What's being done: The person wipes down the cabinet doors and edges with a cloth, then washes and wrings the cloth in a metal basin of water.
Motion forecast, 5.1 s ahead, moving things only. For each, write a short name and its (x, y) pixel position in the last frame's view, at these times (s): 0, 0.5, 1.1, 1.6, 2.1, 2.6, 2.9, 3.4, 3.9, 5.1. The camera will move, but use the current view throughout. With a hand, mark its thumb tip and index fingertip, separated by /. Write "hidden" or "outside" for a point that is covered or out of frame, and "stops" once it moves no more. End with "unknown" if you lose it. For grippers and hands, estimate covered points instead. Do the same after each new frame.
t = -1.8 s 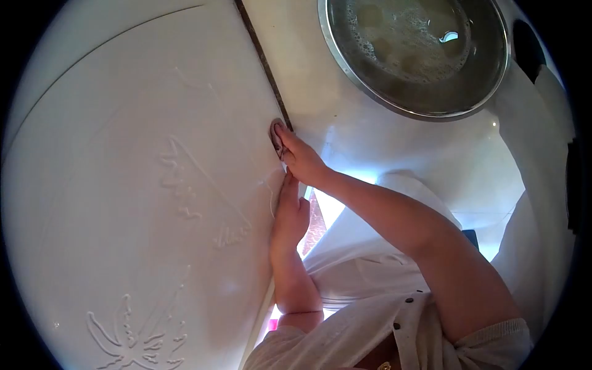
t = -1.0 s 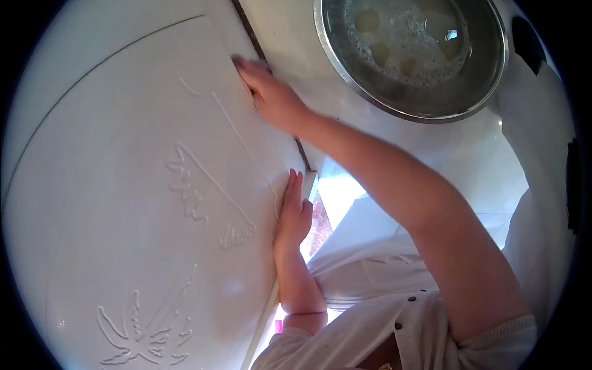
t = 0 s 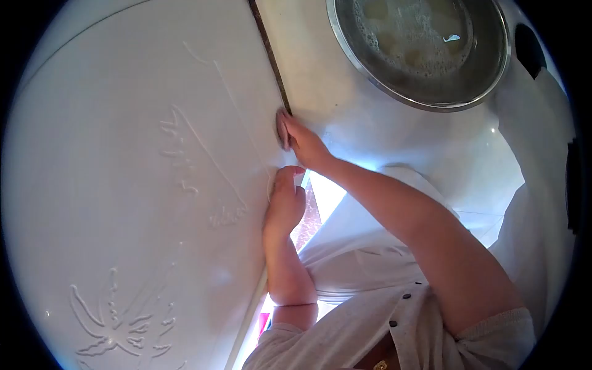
pink cleaning cloth: (282, 128) (288, 156) (263, 103) (234, 30) (233, 24) (238, 17) (236, 12) (234, 24) (180, 36) outside
left hand: (293, 186)/(298, 167) (289, 179)/(294, 169) (283, 173)/(265, 138) (284, 177)/(265, 140) (286, 175)/(269, 135) (283, 176)/(269, 131) (285, 173)/(270, 133) (282, 175)/(269, 131) (286, 172)/(267, 134) (303, 163)/(297, 117)
right hand: (291, 136)/(281, 111) (285, 179)/(279, 165) (271, 114)/(257, 89) (240, 39)/(220, 22) (244, 31)/(232, 4) (242, 19)/(233, 2) (241, 15)/(238, 2) (245, 32)/(231, 16) (196, 55)/(169, 22) outside

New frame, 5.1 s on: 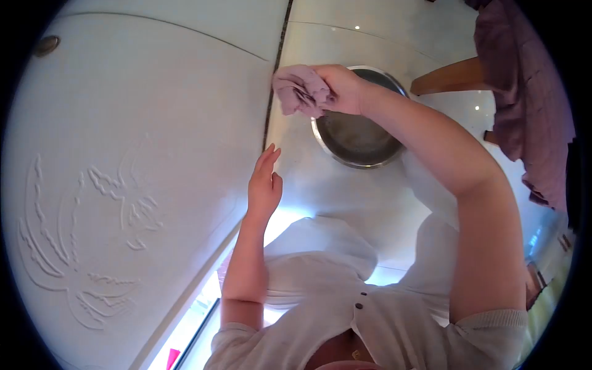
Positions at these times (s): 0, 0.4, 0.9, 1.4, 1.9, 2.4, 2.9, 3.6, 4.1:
pink cleaning cloth: (301, 91) (360, 118) (362, 128) (350, 125) (346, 126) (347, 122) (353, 124) (339, 120) (349, 118)
left hand: (272, 177)/(279, 150) (348, 145)/(347, 127) (358, 121)/(361, 117) (357, 119)/(357, 108) (328, 120)/(346, 110) (353, 112)/(356, 103) (343, 109)/(354, 101) (331, 107)/(341, 100) (316, 107)/(349, 99)
right hand: (303, 73)/(288, 78) (367, 116)/(352, 104) (358, 122)/(351, 117) (351, 129)/(352, 123) (343, 128)/(338, 126) (343, 111)/(344, 115) (336, 116)/(345, 124) (342, 130)/(330, 113) (346, 118)/(337, 115)

